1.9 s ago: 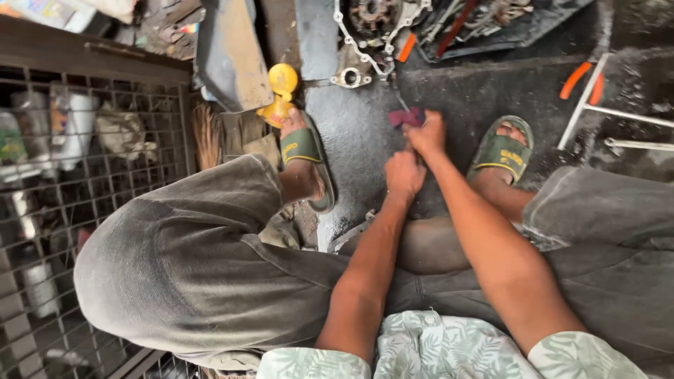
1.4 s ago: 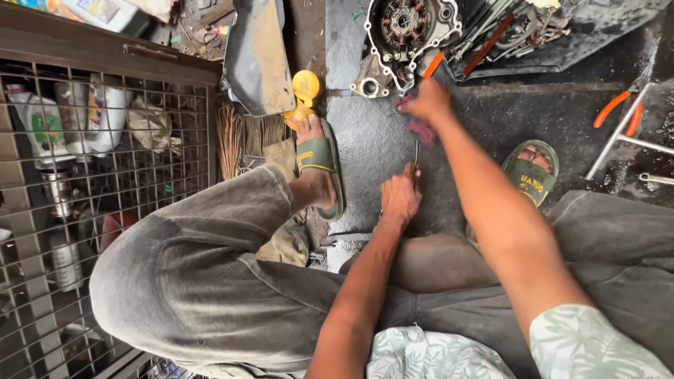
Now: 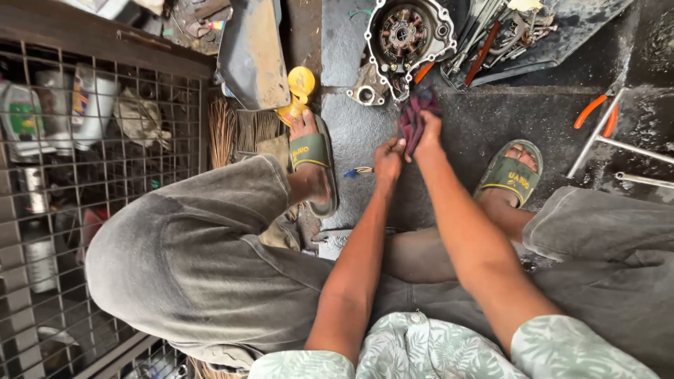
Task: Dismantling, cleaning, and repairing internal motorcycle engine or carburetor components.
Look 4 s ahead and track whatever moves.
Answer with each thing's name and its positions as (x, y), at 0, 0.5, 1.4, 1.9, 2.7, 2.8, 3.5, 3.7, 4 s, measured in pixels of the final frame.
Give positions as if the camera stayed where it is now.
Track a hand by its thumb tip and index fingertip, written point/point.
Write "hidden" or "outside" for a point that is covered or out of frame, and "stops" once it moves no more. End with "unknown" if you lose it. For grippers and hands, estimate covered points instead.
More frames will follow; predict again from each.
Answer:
maroon cloth rag: (415, 118) (394, 123) (425, 132) (405, 131) (401, 118) (405, 121) (422, 110) (447, 103) (405, 133)
left hand: (404, 140)/(410, 144) (405, 147)/(403, 144) (401, 145)/(396, 141) (408, 146)/(406, 147) (407, 148)/(404, 139) (407, 149)/(402, 139) (400, 149)/(397, 143) (400, 145)/(387, 132) (393, 139)/(379, 118)
right hand: (418, 108)/(406, 106) (399, 108)/(400, 119) (420, 108)/(424, 104) (400, 114)/(405, 114) (401, 111)/(409, 118) (399, 111)/(410, 106) (417, 107)/(426, 101) (436, 97)/(457, 94) (397, 115)/(404, 113)

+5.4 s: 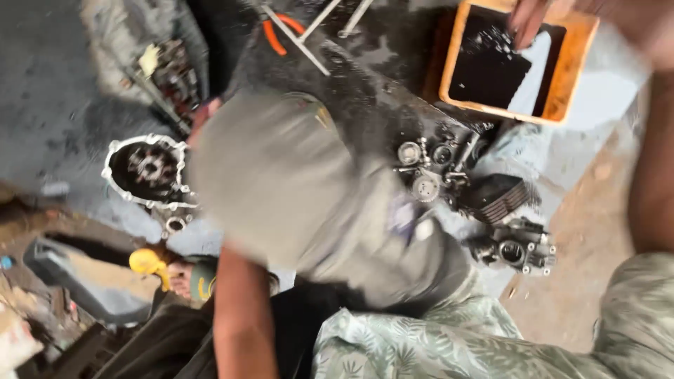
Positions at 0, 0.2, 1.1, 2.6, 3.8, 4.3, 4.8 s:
maroon cloth rag: (209, 107) (201, 107) (206, 134) (263, 179) stops
metal engine stator cover with wire lead: (151, 173) (151, 173) (151, 173) (81, 228) (56, 225) outside outside
flat metal scraper blade: hidden hidden (421, 156) outside (196, 112) (154, 110) (133, 118)
left hand: (266, 86)/(261, 83) (296, 75)/(291, 72) (255, 171)/(254, 166) (210, 189)/(198, 191) (127, 183)/(123, 189) (123, 195)/(111, 204) (149, 192)/(114, 186)
right hand: (545, 25)/(541, 24) (525, 104)/(522, 98) (414, 185)/(416, 166) outside (205, 103)/(189, 104) (165, 103)/(156, 100) (142, 107)/(133, 99)

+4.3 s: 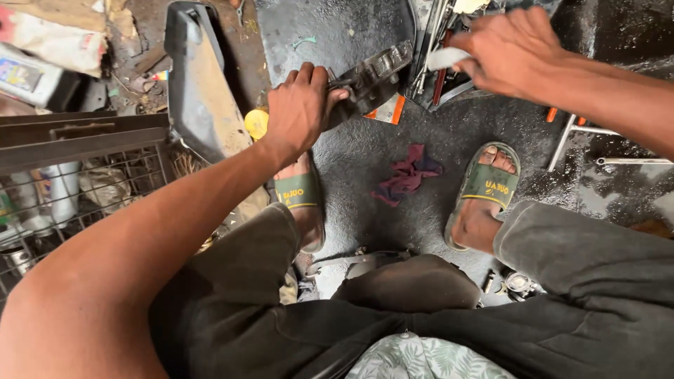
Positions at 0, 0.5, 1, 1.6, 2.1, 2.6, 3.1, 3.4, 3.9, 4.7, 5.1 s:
metal engine stator cover with wire lead: (368, 84) (347, 44) (340, 53) (331, 67) (329, 73) (328, 76) (329, 65) stops
flat metal scraper blade: (448, 58) (419, 36) (412, 40) (402, 52) (401, 49) (403, 55) (403, 53) (418, 57) (417, 59) (406, 42) (397, 52)
left hand: (345, 91)/(321, 81) (361, 112)/(345, 73) (361, 116)/(360, 95) (366, 112)/(368, 92) (371, 109)/(367, 85) stops
right hand: (466, 68)/(459, 53) (441, 43)/(443, 26) (430, 46)/(424, 27) (427, 58)/(419, 37) (424, 51)/(418, 33) (423, 64)/(419, 46) (418, 65)/(416, 49) (427, 65)/(428, 49) (426, 67)/(423, 51) (423, 50)/(419, 35) (422, 58)/(409, 42)

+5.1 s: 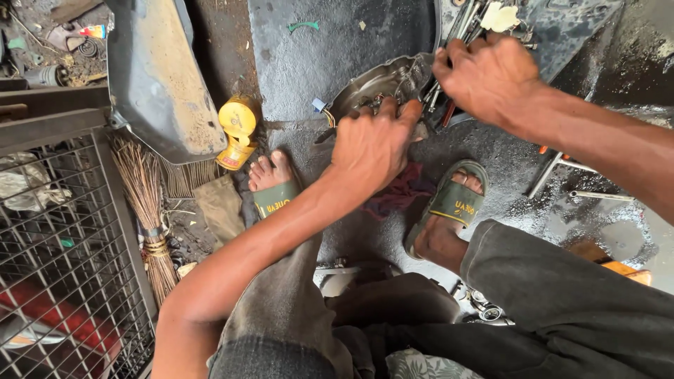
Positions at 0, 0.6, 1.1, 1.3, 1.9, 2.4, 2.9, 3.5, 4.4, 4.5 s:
flat metal scraper blade: (431, 61) (437, 64) (430, 65) (440, 64) (432, 70) (429, 71) (441, 70) (439, 78) stops
left hand: (403, 133)/(408, 106) (399, 134)/(408, 106) (400, 138)/(410, 105) (401, 136)/(407, 109) (401, 138)/(404, 113) (397, 139)/(406, 113) (399, 140)/(402, 117) (393, 141)/(403, 113) stops
right hand: (462, 75)/(446, 51) (450, 72)/(454, 54) (460, 80)/(445, 58) (452, 77)/(451, 55) (475, 72)/(449, 61) (467, 70)/(447, 62) (457, 76)/(447, 62) (456, 88)/(450, 65) (485, 55)/(442, 50) (485, 65)/(445, 56)

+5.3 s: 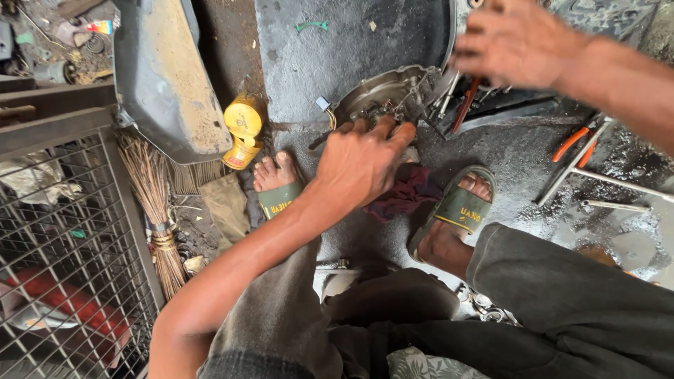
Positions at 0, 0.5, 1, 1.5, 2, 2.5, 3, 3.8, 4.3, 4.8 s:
flat metal scraper blade: (445, 80) (444, 84) (441, 90) (441, 79) (435, 80) (422, 85) (425, 89) (403, 91) (417, 108) (418, 104)
right hand: (497, 75)/(452, 60) (492, 83)/(450, 67) (492, 84)/(456, 70) (483, 69)/(451, 54) (469, 69)/(452, 61) (463, 86)/(446, 76) (458, 87)/(448, 77) (437, 97)/(431, 76) (438, 108)/(434, 102) (434, 104)/(436, 102)

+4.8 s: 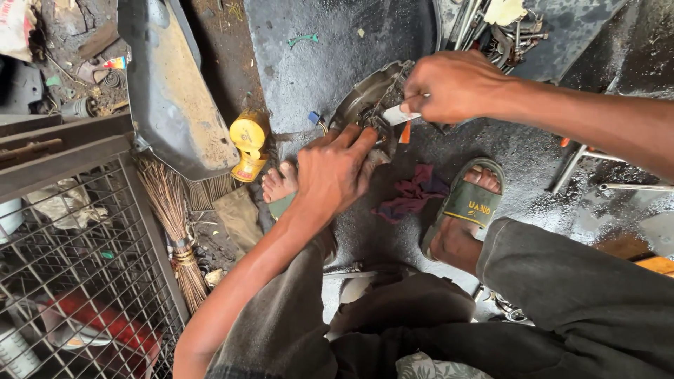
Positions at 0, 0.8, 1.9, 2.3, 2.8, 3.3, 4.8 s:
flat metal scraper blade: (400, 114) (410, 88) (416, 101) (412, 128) (417, 118) (422, 132) (423, 135)
right hand: (415, 112)/(418, 109) (425, 89)/(429, 75) (425, 122)/(429, 98) (432, 142)/(432, 121) (422, 132)/(430, 110) (426, 149)/(433, 123) (432, 151)/(440, 121)

